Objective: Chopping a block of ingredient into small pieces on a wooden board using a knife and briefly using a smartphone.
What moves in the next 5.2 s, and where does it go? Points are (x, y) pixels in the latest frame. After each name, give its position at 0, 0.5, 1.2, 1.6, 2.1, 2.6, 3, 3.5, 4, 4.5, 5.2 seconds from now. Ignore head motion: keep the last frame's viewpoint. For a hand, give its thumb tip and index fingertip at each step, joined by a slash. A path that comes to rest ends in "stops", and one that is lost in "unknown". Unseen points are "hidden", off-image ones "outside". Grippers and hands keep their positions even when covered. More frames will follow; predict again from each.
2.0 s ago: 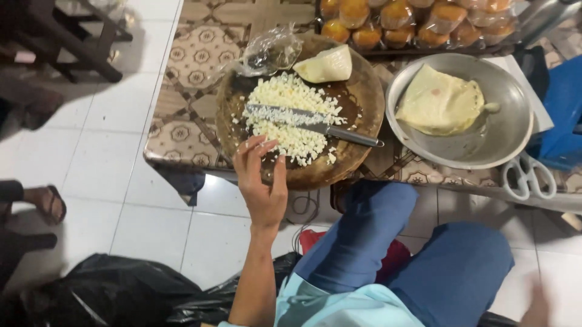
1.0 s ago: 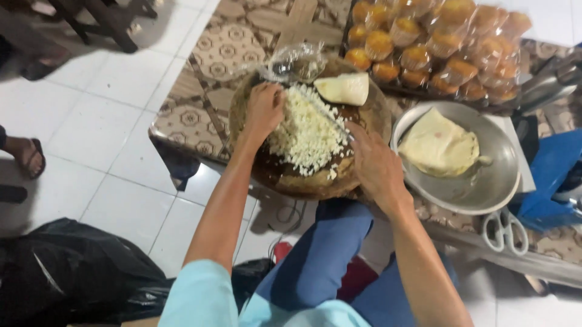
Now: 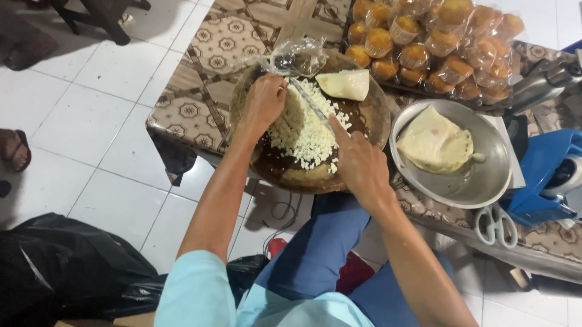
steel kitchen knife: (326, 122) (311, 124) (312, 134) (331, 127) (370, 132) (346, 142) (313, 142) (325, 130) (470, 148) (507, 166) (521, 188)
pile of chopped pale yellow pieces: (305, 125) (305, 125) (305, 125) (305, 125) (305, 125) (313, 122) (296, 105) (298, 91) (429, 94) (455, 151) (440, 154)
left hand: (283, 90)/(286, 93) (276, 91)/(278, 94) (269, 104)/(268, 107) (277, 105)/(276, 99) (287, 106)/(269, 93) (312, 106)/(284, 88) (310, 104)/(289, 85) (310, 86)/(294, 70) (445, 97)/(433, 75) (456, 151)/(463, 134) (483, 180)/(486, 176)
right hand: (347, 149)/(330, 120) (330, 156)/(316, 128) (325, 161)/(312, 131) (339, 155)/(329, 130) (387, 161)/(372, 143) (353, 153)/(348, 135) (322, 148)/(315, 132) (333, 140)/(327, 121) (456, 160)/(452, 138) (494, 187)/(496, 177) (506, 196)/(516, 192)

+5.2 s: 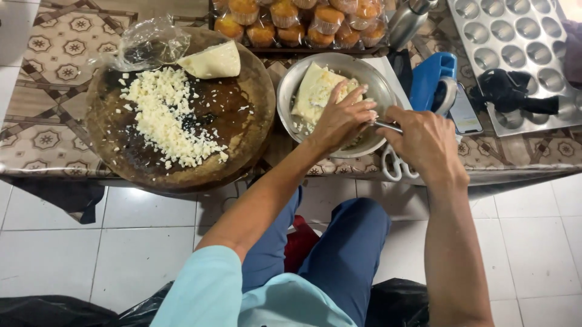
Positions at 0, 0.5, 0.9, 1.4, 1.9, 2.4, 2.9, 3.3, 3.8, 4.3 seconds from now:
steel kitchen knife: (376, 124) (421, 116) (399, 104) (324, 114) (227, 108) (203, 99) (211, 106) (190, 116) (192, 126) (173, 138)
left hand: (372, 123)/(374, 118) (333, 112)/(334, 121) (341, 103)/(335, 98) (264, 112)/(269, 104) (144, 93)/(129, 79) (154, 95)/(150, 79) (137, 97)/(143, 85) (133, 92)/(132, 79) (178, 91)/(156, 81) (168, 97)/(155, 85)
right hand: (383, 133)/(390, 126) (445, 130)/(456, 124) (420, 121)/(420, 113) (326, 124)/(323, 116) (253, 131)/(240, 117) (214, 111)/(206, 101) (233, 118)/(223, 109) (214, 130)/(203, 120) (210, 142)/(198, 121) (188, 149)/(172, 132)

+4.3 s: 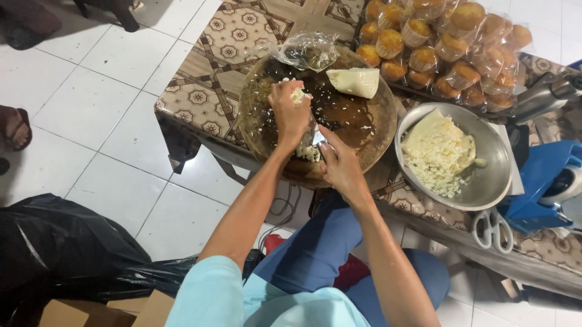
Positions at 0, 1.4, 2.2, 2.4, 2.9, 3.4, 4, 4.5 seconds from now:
steel kitchen knife: (316, 134) (496, 177) (567, 198) outside (514, 188) (519, 191) (516, 183) (369, 130)
left hand: (309, 98)/(304, 85) (483, 174)/(497, 166) (461, 154)/(451, 168) (473, 135)/(463, 132) (439, 115)/(447, 136) (434, 105)/(435, 125) (454, 155)/(464, 153) (286, 76)/(305, 64)
right hand: (324, 148)/(316, 129) (505, 197)/(511, 186) outside outside (514, 222)/(515, 208) (515, 224)/(514, 209) (516, 213)/(525, 197) (383, 151)/(383, 137)

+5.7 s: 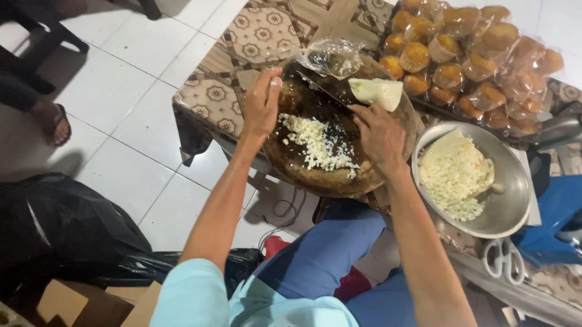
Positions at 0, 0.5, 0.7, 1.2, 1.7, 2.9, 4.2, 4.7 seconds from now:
steel kitchen knife: (342, 103) (344, 129) (362, 127) (375, 168) (368, 183) (324, 163) (515, 225) (521, 207)
large flat pale yellow block: (457, 161) (457, 161) (457, 161) (457, 161) (457, 161) (457, 161) (440, 158) (460, 169)
left hand: (276, 81)/(282, 71) (280, 93)/(280, 83) (293, 99)/(290, 88) (311, 112)/(298, 99) (314, 119)/(300, 107) (323, 122)/(317, 103) (482, 162)/(486, 148) (463, 143)/(463, 132)
right hand: (354, 116)/(348, 105) (362, 139)/(354, 127) (372, 141)/(365, 130) (387, 185)/(384, 164) (377, 208)/(376, 188) (328, 176)/(326, 158) (539, 257)/(527, 234) (503, 246)/(520, 226)

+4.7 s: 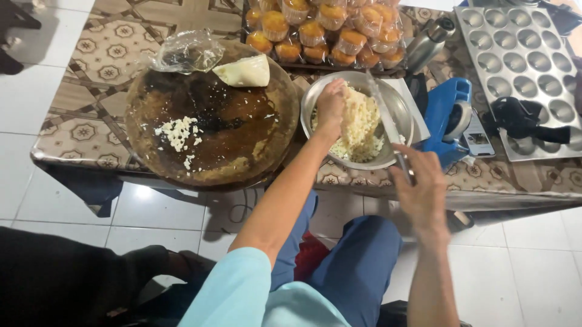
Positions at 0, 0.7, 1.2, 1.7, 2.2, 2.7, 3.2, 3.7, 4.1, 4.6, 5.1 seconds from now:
steel kitchen knife: (391, 129) (365, 143) (352, 144) (370, 135) (365, 137) (319, 143) (226, 137) (203, 137) (227, 154) (195, 169) (175, 174)
left hand: (343, 90)/(341, 80) (310, 82)/(329, 87) (313, 73)/(334, 86) (340, 84)/(341, 87) (359, 85)/(350, 95) (281, 112)/(288, 109) (157, 123)/(165, 121) (152, 129)/(146, 106) (186, 149)/(169, 111) (192, 161)/(169, 118) (187, 150)/(175, 122)
right hand: (392, 168)/(395, 145) (368, 179)/(360, 160) (363, 179)/(354, 161) (371, 166)/(367, 146) (375, 170)/(367, 150) (324, 166)/(330, 150) (242, 153)/(236, 132) (222, 160)/(208, 143) (239, 166)/(234, 146) (209, 184)/(205, 163) (185, 185)/(183, 164)

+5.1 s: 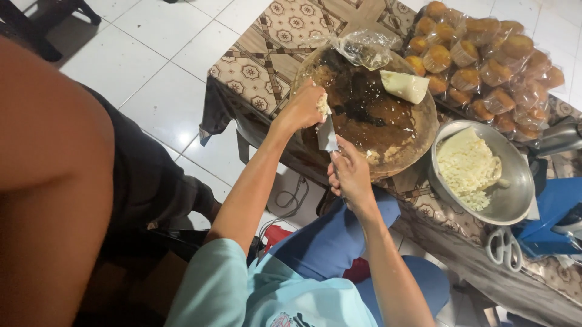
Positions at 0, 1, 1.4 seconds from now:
steel kitchen knife: (329, 141) (489, 187) (384, 125)
left hand: (321, 126)/(323, 98) (392, 107)/(397, 95) (351, 99)/(356, 86)
right hand: (336, 153)/(336, 136) (482, 201)/(495, 183) (391, 152)/(391, 130)

